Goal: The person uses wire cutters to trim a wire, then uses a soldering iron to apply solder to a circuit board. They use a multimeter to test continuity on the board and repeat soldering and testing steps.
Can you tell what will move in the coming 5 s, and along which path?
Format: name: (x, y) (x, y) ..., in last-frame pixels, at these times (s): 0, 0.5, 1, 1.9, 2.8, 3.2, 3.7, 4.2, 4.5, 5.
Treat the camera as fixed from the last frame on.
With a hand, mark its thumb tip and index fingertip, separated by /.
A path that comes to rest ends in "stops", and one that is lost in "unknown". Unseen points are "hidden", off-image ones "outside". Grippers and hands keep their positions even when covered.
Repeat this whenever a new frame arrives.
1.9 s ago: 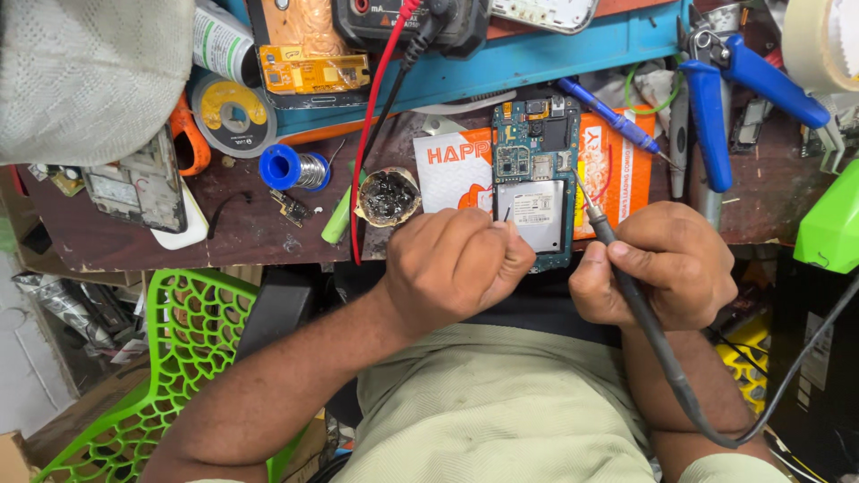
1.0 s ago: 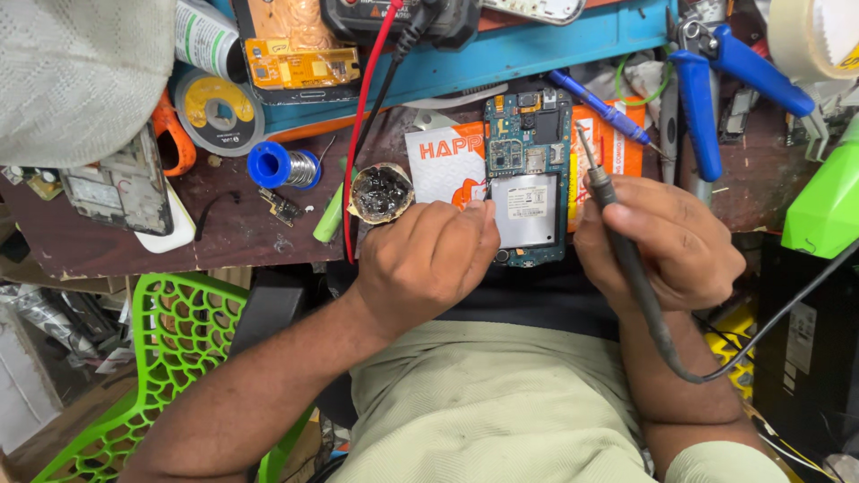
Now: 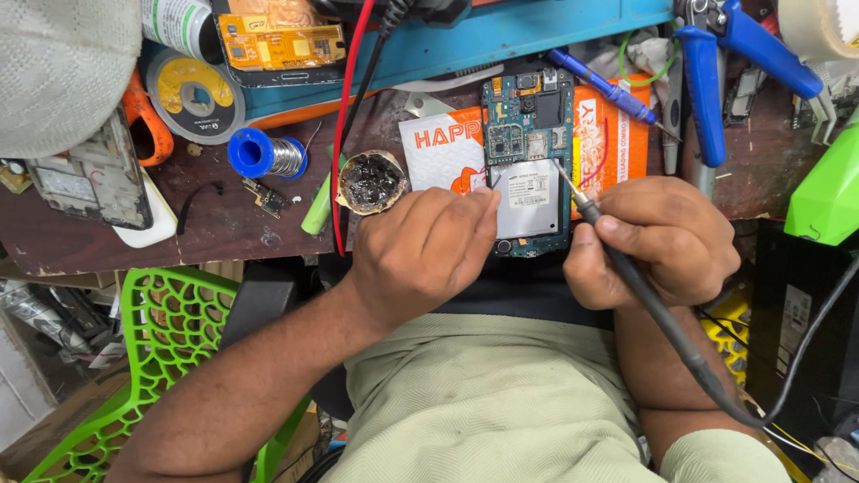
soldering iron: (631, 275) (604, 267) (604, 250) (606, 248) (614, 263) (605, 259) (598, 259) stops
left hand: (494, 204)/(482, 199) (495, 197)/(479, 203) (490, 200)/(474, 207) (513, 191)/(486, 198) stops
right hand: (585, 220)/(614, 223) (546, 220)/(565, 217) (551, 192)/(577, 195) (561, 191)/(588, 188) (549, 209)/(594, 213) (543, 207)/(582, 210) (536, 207)/(573, 208) (542, 212)/(569, 212) stops

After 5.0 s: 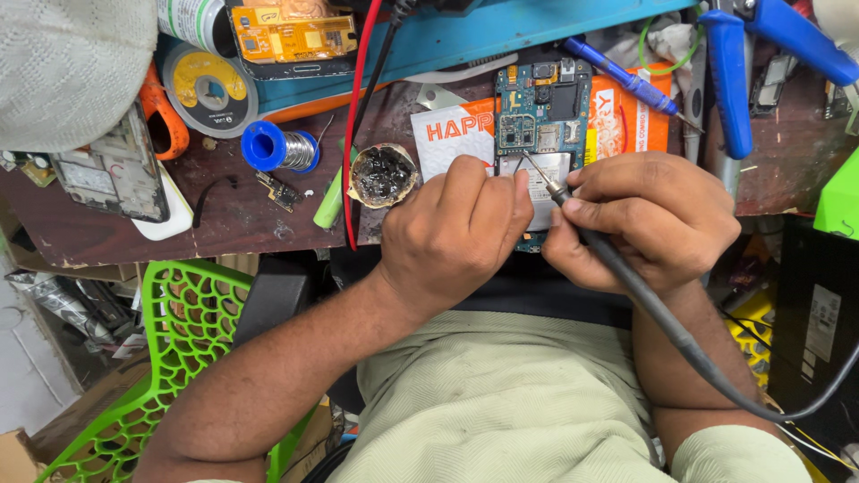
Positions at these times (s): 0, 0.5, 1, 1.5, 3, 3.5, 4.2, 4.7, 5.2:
soldering iron: (609, 255) (615, 251) (609, 252) (613, 250) (637, 242) (631, 238) (622, 230) (631, 232) (633, 257)
short black wire: (519, 164) (519, 163) (518, 162) (518, 162) (516, 162) (520, 163) (522, 179) (523, 191) (523, 191)
left hand: (524, 177)/(492, 207) (525, 176)/(493, 205) (525, 174)/(491, 208) (525, 174)/(491, 208) (524, 174)/(492, 207) (526, 179)/(504, 178) (527, 187)/(518, 179) (483, 206)/(492, 194) (515, 201)/(495, 184)
right hand: (552, 206)/(580, 201) (552, 201)/(586, 196) (554, 199)/(582, 203) (556, 201)/(581, 196) (575, 198)/(609, 194) (568, 188)/(608, 188) (566, 180)/(606, 179) (576, 178)/(615, 180) (579, 197)/(601, 188)

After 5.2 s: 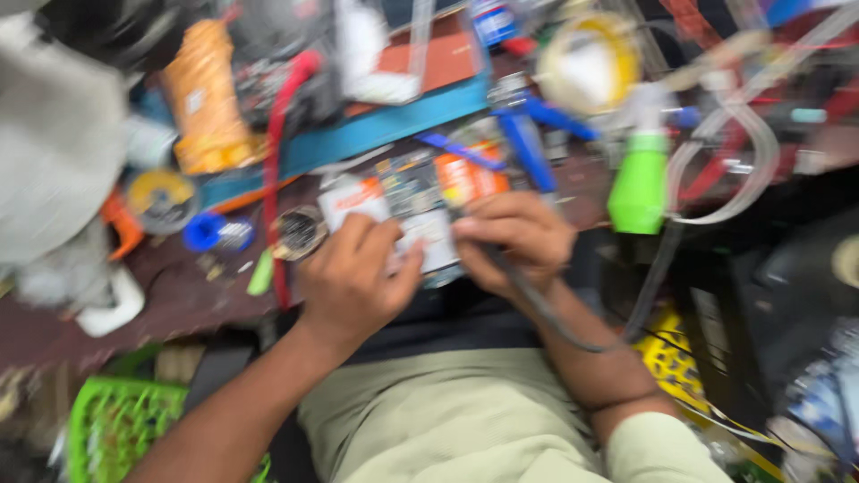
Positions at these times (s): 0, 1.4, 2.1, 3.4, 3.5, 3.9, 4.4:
red-lead multimeter probe: hidden hidden hidden outside outside (536, 472) hidden
black-lead multimeter probe: hidden hidden hidden (371, 472) (396, 476) outside hidden
left hand: (418, 244)/(399, 233) (400, 249)/(398, 232) (413, 298)/(410, 284) outside/(398, 478) outside outside (531, 274)/(515, 327)
right hand: (462, 233)/(470, 221) outside (291, 3)/outside outside outside outside/(447, 462) unknown

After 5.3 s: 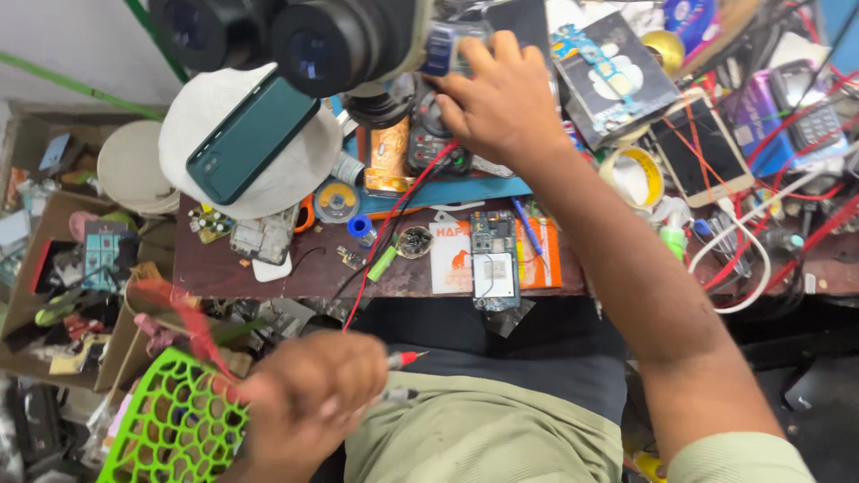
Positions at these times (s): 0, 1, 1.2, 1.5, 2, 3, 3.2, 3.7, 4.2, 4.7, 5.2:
red-lead multimeter probe: (376, 362) (436, 316) (454, 340) (583, 303) (663, 364) (557, 323) (549, 318) (542, 321) stops
black-lead multimeter probe: (383, 394) (435, 339) (455, 363) (399, 357) (322, 409) (436, 317) (455, 318) (454, 320) (458, 314) stops
left hand: (242, 389)/(321, 417) (384, 298)/(408, 279) (454, 305)/(472, 302) (461, 384)/(458, 369) outside (476, 295)/(468, 277) (482, 294)/(474, 277) (477, 293)/(473, 275) stops
right hand: (441, 102)/(436, 79) (484, 268)/(476, 247) (479, 368)/(472, 366) (574, 310)/(591, 300) (560, 355)/(611, 347) (512, 273)/(526, 272) (507, 272)/(520, 272) stops

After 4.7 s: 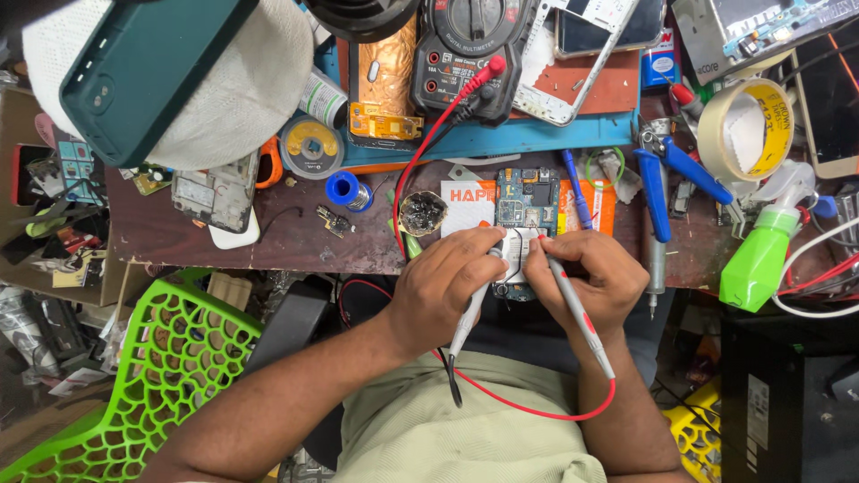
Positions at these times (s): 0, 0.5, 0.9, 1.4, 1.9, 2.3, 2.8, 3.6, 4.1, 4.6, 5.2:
left hand: (488, 274)/(494, 259) (492, 272)/(494, 259) (507, 283)/(499, 261) (506, 282)/(499, 264) (504, 277)/(500, 264) (504, 276)/(500, 263) (502, 282)/(499, 262) (502, 280)/(498, 262) (503, 281)/(500, 261) (503, 281)/(499, 262) (514, 284)/(502, 263)

